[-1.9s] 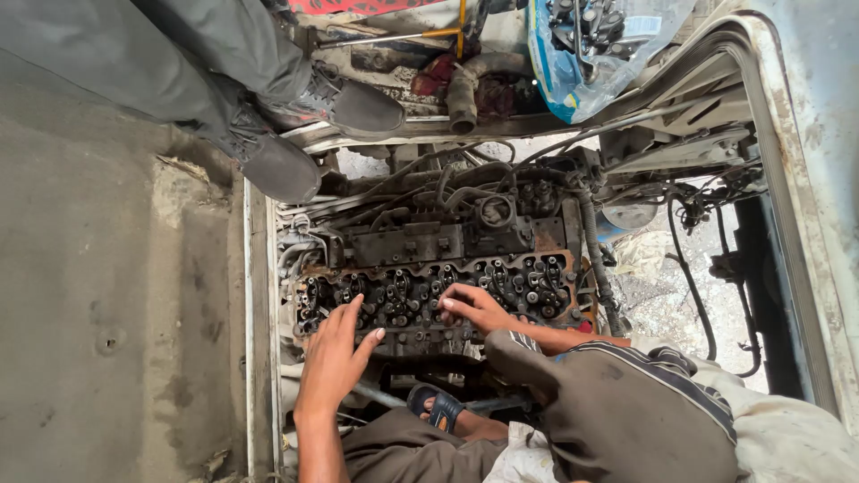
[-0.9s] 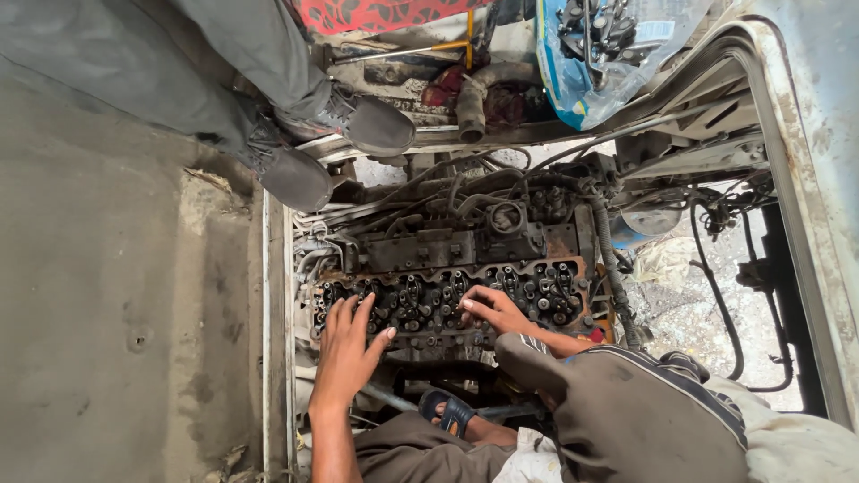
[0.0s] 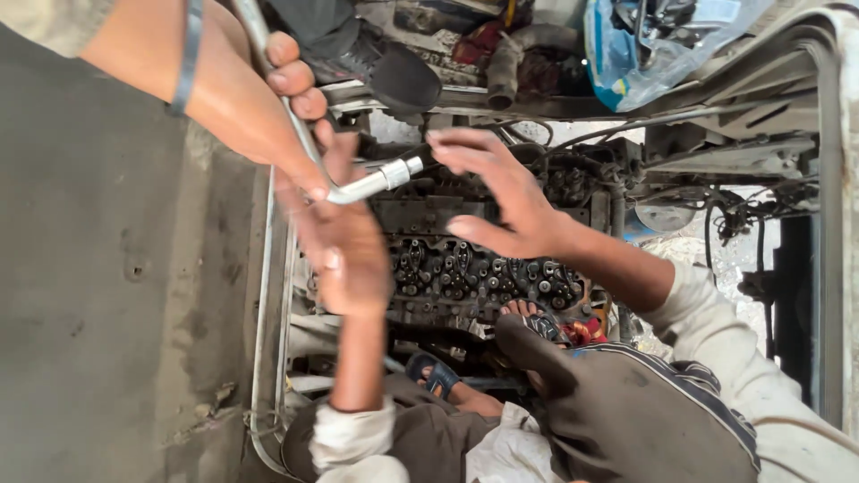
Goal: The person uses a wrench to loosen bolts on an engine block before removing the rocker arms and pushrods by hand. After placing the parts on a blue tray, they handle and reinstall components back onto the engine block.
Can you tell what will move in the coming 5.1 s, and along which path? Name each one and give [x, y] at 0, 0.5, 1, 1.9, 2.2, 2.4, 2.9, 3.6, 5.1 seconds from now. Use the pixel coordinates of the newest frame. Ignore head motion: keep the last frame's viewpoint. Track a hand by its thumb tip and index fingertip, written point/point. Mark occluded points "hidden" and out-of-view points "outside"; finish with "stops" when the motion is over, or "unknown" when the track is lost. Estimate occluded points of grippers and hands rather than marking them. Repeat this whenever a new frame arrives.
silver L-shaped socket wrench: [293, 118] [431, 180] [470, 224] [495, 273] [489, 282] [481, 288] [478, 303] [469, 273] [476, 251]
left hand: [340, 253]/[282, 162] [455, 269]/[360, 209] [414, 247]/[367, 227] [470, 288]/[444, 287] [458, 292]/[443, 295] [420, 280]/[428, 288] [400, 329]/[423, 324] [412, 262]/[418, 264] [452, 218]/[454, 223]
right hand: [452, 224]/[442, 153] [478, 260]/[522, 237] [589, 287]/[636, 283] [563, 280]/[556, 267] [552, 285]/[547, 274] [550, 285]/[546, 275] [549, 289]/[541, 276] [547, 285]/[544, 275] [547, 292]/[545, 281]

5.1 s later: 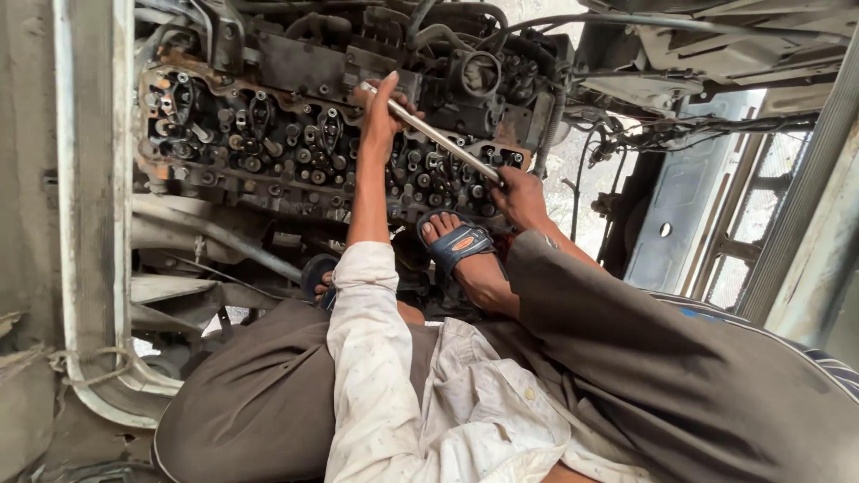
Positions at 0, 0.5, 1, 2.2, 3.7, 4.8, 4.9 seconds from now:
silver L-shaped socket wrench: [432, 133] [433, 141] [443, 156] [466, 232] [462, 213] [405, 218] [399, 226]
left hand: [394, 76]/[393, 85] [376, 90]/[383, 90] [374, 121]/[381, 119] [363, 213]/[381, 215] [380, 193]/[389, 198] [327, 261]/[333, 258] [330, 268]/[333, 265]
right hand: [495, 190]/[495, 177] [490, 188]/[498, 183] [510, 192]/[517, 183] [534, 213]/[537, 192] [539, 229]/[541, 204] [469, 183]/[463, 165] [456, 182]/[444, 166]

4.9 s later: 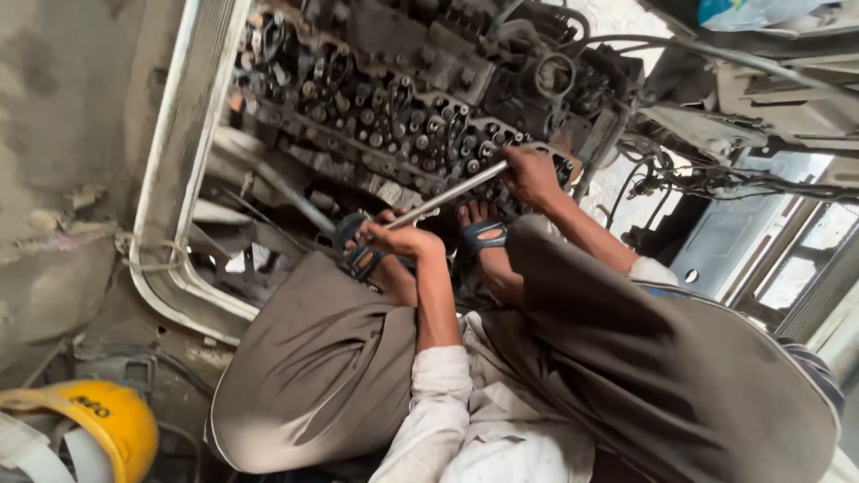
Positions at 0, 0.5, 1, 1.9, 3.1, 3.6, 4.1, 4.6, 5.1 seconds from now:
silver L-shaped socket wrench: [439, 199] [431, 201] [427, 199] [424, 169] [434, 182] [434, 183] [437, 191] [432, 195] [431, 185]
left hand: [363, 222]/[365, 221] [370, 217]/[366, 220] [371, 211]/[365, 213] [353, 170]/[346, 168] [374, 171]/[370, 164] [377, 175]/[373, 171] [378, 189]/[376, 187] [377, 193]/[376, 192] [369, 189]/[364, 183]
right hand: [503, 170]/[496, 152] [493, 169]/[496, 163] [494, 168]/[495, 160] [491, 167]/[501, 161] [497, 188]/[498, 173] [499, 183]/[499, 168] [499, 184]/[501, 173] [499, 186]/[505, 179] [499, 180]/[504, 170]

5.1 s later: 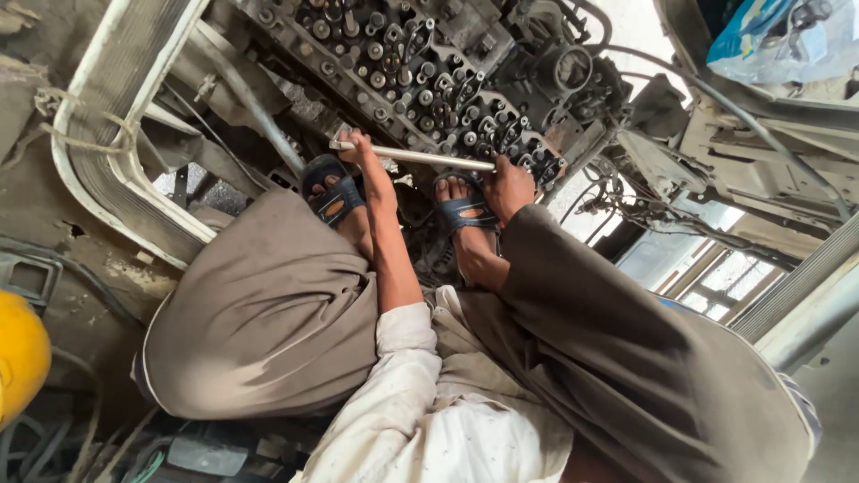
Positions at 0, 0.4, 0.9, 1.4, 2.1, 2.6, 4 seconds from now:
silver L-shaped socket wrench: [419, 157] [424, 154] [426, 140] [423, 145] [390, 151] [388, 152] [382, 128]
left hand: [354, 142]/[344, 133] [355, 135]/[345, 121] [363, 115]/[349, 100] [353, 117]/[355, 109] [314, 175]/[327, 158] [330, 173]/[320, 180] [312, 135]/[307, 126]
right hand: [487, 171]/[494, 163] [487, 176]/[497, 167] [490, 177]/[498, 170] [487, 169]/[498, 161] [456, 135]/[459, 113] [459, 126]/[463, 121] [453, 126]/[467, 121]

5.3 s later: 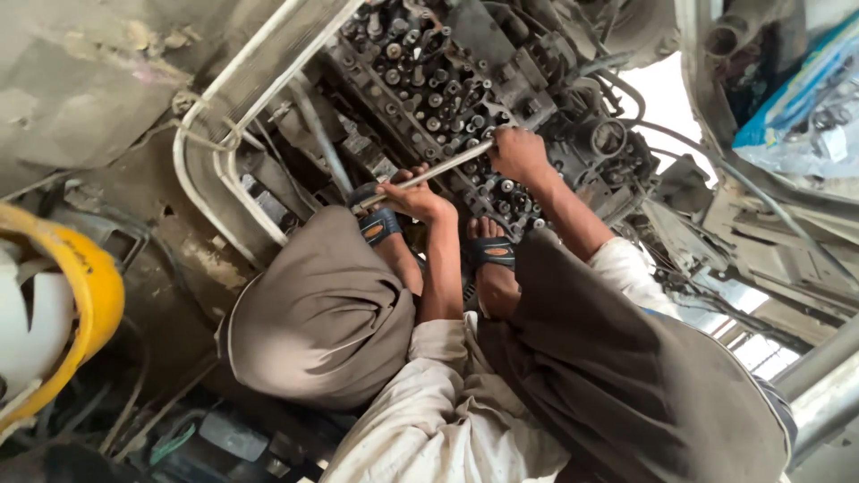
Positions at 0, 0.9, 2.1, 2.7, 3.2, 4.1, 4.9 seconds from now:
silver L-shaped socket wrench: [425, 176] [424, 168] [419, 168] [416, 170] [412, 160] [395, 158] [389, 154]
left hand: [379, 185]/[380, 177] [413, 162]/[377, 172] [369, 183]/[369, 183] [375, 187]/[384, 182] [373, 186]/[390, 178] [374, 151]/[351, 160] [345, 160]/[357, 162]
right hand: [491, 147]/[501, 141] [494, 147]/[504, 146] [479, 132]/[483, 125] [463, 120]/[465, 108] [460, 113]/[466, 99] [459, 132]/[474, 123] [440, 142]/[424, 137]

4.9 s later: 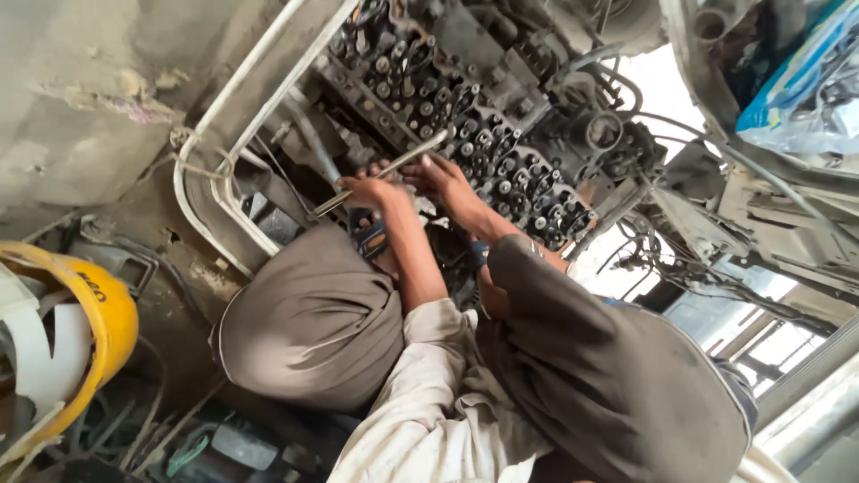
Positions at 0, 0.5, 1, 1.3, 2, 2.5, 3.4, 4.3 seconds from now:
silver L-shaped socket wrench: [383, 172] [379, 166] [423, 157] [547, 153] [496, 81] [505, 63] [499, 54] [518, 73]
left hand: [340, 181]/[352, 182] [332, 171]/[337, 178] [372, 149]/[383, 150] [515, 169]/[520, 178] [414, 98]/[416, 87] [434, 92]/[429, 82] [437, 102]/[428, 99] [447, 87]/[433, 83]
right hand: [427, 160]/[413, 155] [420, 170]/[409, 160] [427, 168]/[416, 156] [600, 123]/[575, 134] [501, 102]/[511, 86] [526, 69]/[541, 45] [528, 50]/[545, 30] [523, 90]/[559, 81]

